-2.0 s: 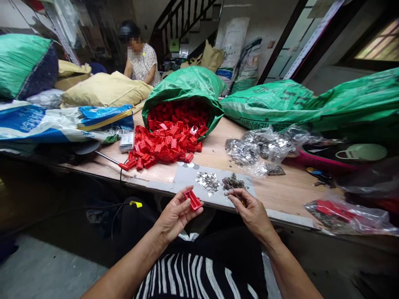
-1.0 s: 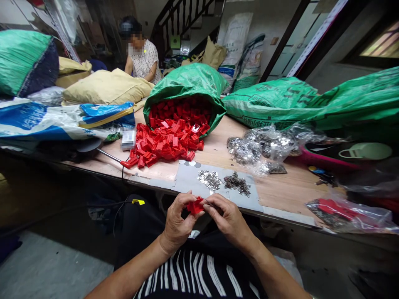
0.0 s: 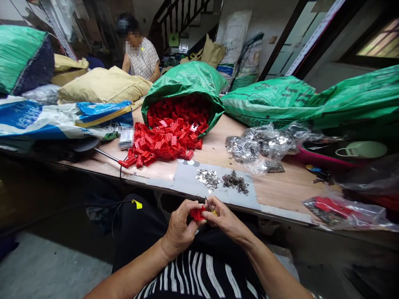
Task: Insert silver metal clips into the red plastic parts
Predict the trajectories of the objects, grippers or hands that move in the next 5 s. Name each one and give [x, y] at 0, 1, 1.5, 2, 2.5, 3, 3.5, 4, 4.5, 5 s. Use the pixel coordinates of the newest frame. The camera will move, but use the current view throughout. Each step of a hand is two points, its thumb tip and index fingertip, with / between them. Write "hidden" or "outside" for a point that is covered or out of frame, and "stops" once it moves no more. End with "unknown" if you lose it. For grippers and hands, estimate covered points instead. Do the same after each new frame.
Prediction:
red plastic housing: [198, 214] [192, 205] [189, 201] [188, 201] [191, 203] [194, 201] [189, 195] [187, 187] stops
small yellow-handled screwdriver: [210, 208] hidden hidden [218, 193] [208, 199] [210, 198] [206, 194] [195, 191] stops
left hand: [201, 219]/[203, 208] [196, 210]/[189, 199] [193, 206]/[186, 196] [195, 206]/[189, 196] [198, 208]/[195, 198] [198, 206]/[192, 192] [196, 201]/[193, 190] [191, 193]/[193, 179] stops
right hand: [203, 211]/[208, 209] [213, 192]/[212, 192] [211, 192]/[211, 192] [210, 191]/[212, 191] [198, 199]/[200, 199] [201, 199]/[203, 199] [201, 196]/[199, 192] [200, 192]/[195, 190] [198, 192]/[193, 193] [197, 193]/[193, 194]

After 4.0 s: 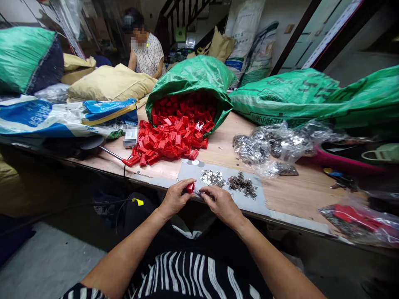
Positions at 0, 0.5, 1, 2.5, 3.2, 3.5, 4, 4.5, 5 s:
red plastic housing: [190, 188] [190, 188] [190, 189] [192, 202] hidden hidden hidden hidden hidden
red plastic housing: hidden hidden hidden hidden hidden [193, 154] [190, 190] [193, 215] [191, 217]
left hand: [194, 194]/[197, 181] [196, 194]/[197, 182] [195, 195]/[197, 183] [186, 191]/[190, 195] [184, 204]/[180, 204] [183, 208]/[178, 206] [182, 201]/[188, 198] [195, 214]/[193, 203] [194, 214]/[193, 205]
right hand: [204, 194]/[199, 192] [202, 194]/[197, 194] [201, 195]/[197, 196] [200, 200]/[192, 197] [201, 179]/[199, 169] [193, 160]/[195, 147] [191, 196]/[187, 177] [232, 191]/[228, 189] [232, 184]/[231, 183]

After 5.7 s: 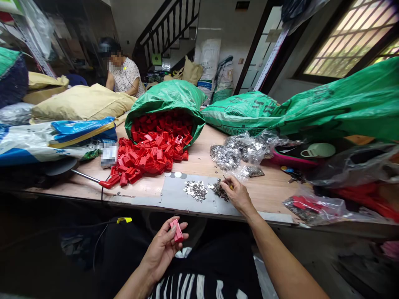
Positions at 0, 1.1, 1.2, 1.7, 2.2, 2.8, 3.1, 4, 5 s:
red plastic housing: [176, 231] [182, 213] [183, 215] [181, 218] [182, 219] [186, 228] [188, 232] [180, 221] [177, 220]
small yellow-handled screwdriver: [228, 184] [205, 207] [203, 210] [202, 210] [201, 210] [198, 220] [201, 222] hidden hidden
left hand: [178, 226]/[177, 217] [189, 219]/[183, 208] [190, 221]/[184, 209] [188, 223]/[183, 211] [188, 225]/[183, 212] [191, 235]/[188, 220] [193, 239]/[188, 223] [185, 225]/[179, 212] [180, 224]/[174, 211]
right hand: [221, 182]/[222, 183] [199, 211]/[198, 212] [196, 213]/[195, 215] [191, 217]/[189, 218] [192, 213]/[194, 213] [192, 225]/[194, 222] [195, 230]/[197, 224] [206, 198]/[206, 199] [203, 200]/[202, 200]

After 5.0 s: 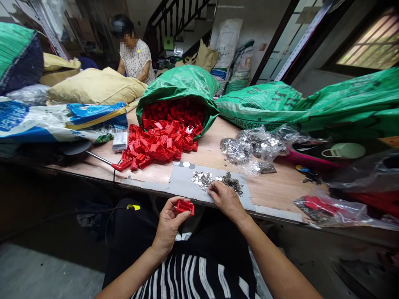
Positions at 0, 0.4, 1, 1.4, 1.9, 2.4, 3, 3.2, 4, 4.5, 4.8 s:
red plastic housing: [185, 207] [184, 207] [192, 210] [191, 205] [195, 212] [185, 192] [186, 191] [186, 191] [186, 192] [187, 200] [187, 204]
small yellow-handled screwdriver: hidden [212, 196] [207, 204] [208, 203] [209, 207] [204, 192] [194, 196] [194, 196] hidden hidden hidden
left hand: [189, 211]/[183, 198] [191, 212]/[185, 200] [198, 217]/[196, 202] [195, 211]/[191, 193] [201, 219]/[199, 203] [191, 199]/[190, 188] [190, 196]/[194, 185] [189, 196]/[193, 186] [190, 197]/[191, 188] [184, 194]/[182, 199] [183, 196]/[186, 198]
right hand: [211, 191]/[210, 191] [202, 195]/[202, 196] [197, 205]/[198, 204] [202, 204]/[202, 204] [201, 211]/[204, 210] [204, 196]/[198, 190] [198, 197]/[194, 196] [198, 197]/[194, 197] [196, 197]/[192, 196] [196, 206]/[190, 192] [195, 207]/[188, 198]

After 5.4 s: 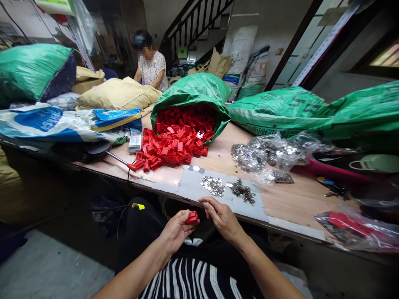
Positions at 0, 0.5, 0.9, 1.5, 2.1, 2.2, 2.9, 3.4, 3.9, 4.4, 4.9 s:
red plastic housing: hidden hidden hidden [181, 167] [190, 214] [193, 217] [196, 223] [195, 222] [195, 223] stops
left hand: [190, 210]/[189, 213] [188, 216]/[186, 211] [187, 216]/[185, 211] [186, 215]/[186, 212] [192, 215]/[196, 210] [196, 219]/[199, 217] [197, 221]/[195, 217] [196, 220]/[195, 216] [196, 221]/[195, 217] [199, 221]/[197, 216] [199, 222]/[197, 219]
right hand: [205, 203]/[198, 200] [192, 174]/[188, 166] [181, 163]/[177, 155] [184, 175]/[179, 172] [198, 234]/[189, 234] [202, 234]/[194, 231] [234, 188]/[233, 188] [240, 199]/[238, 197] [232, 196]/[231, 195] stops

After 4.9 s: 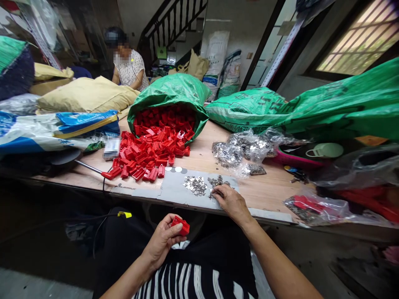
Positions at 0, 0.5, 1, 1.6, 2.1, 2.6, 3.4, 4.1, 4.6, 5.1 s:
red plastic housing: [181, 226] [181, 223] [184, 206] [185, 211] [185, 212] [188, 217] [186, 224] [179, 212] [178, 208] [179, 208]
small yellow-handled screwdriver: hidden [223, 192] [210, 202] [205, 204] [201, 206] [202, 208] [198, 215] [200, 208] [202, 203] hidden
small silver metal clip: hidden [215, 190] [199, 203] [190, 207] hidden hidden hidden hidden hidden hidden
left hand: [182, 223]/[181, 220] [183, 221]/[181, 217] [191, 211]/[185, 202] [191, 216]/[187, 203] [190, 218]/[187, 205] [191, 221]/[191, 208] [190, 230]/[188, 216] [183, 217]/[179, 206] [179, 208]/[176, 193] [179, 208]/[179, 194]
right hand: [216, 193]/[213, 192] [217, 190]/[214, 189] [204, 204]/[202, 203] [194, 210]/[190, 211] [194, 208]/[196, 209] [192, 212]/[198, 212] [194, 221]/[195, 217] [202, 192]/[202, 194] [193, 204]/[192, 204] [188, 215]/[185, 218]

